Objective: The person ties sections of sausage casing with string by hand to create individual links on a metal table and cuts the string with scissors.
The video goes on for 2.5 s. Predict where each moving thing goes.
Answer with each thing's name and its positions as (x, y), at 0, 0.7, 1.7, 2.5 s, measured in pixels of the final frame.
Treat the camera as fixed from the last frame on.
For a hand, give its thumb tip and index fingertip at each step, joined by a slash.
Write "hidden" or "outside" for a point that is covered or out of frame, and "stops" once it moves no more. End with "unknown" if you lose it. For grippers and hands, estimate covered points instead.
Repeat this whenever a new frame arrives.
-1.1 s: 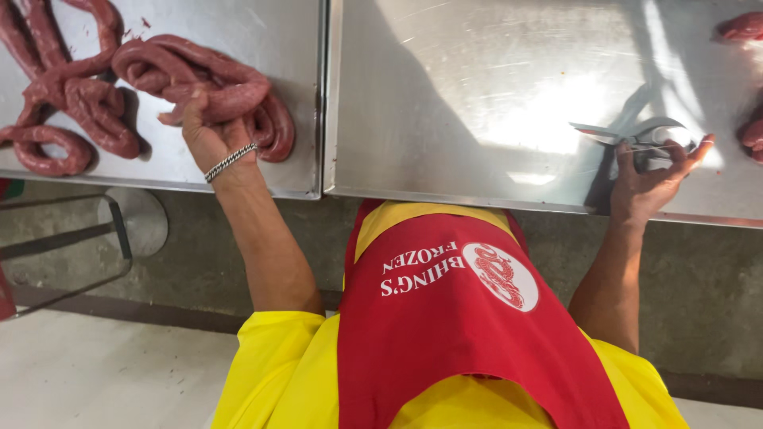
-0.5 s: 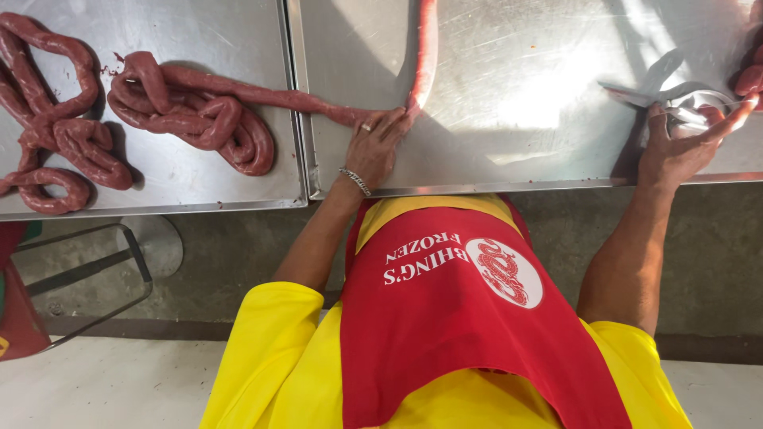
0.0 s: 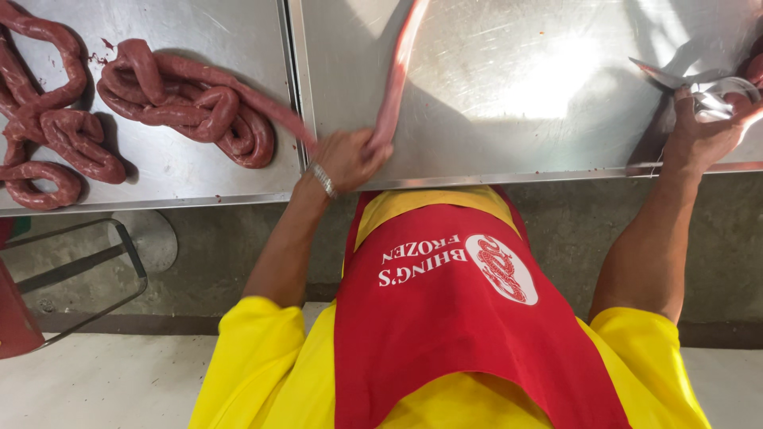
long coiled red sausage: (227, 107) (233, 100) (281, 109) (301, 72)
thin white string: hidden (645, 117) (637, 133) (543, 87)
left hand: (386, 154)/(366, 148) (392, 156)/(363, 117) (462, 165)/(450, 157) (490, 148)/(492, 125)
right hand: (680, 108)/(757, 91) (598, 133)/(688, 113) (592, 145)/(681, 117) (535, 147)/(539, 89)

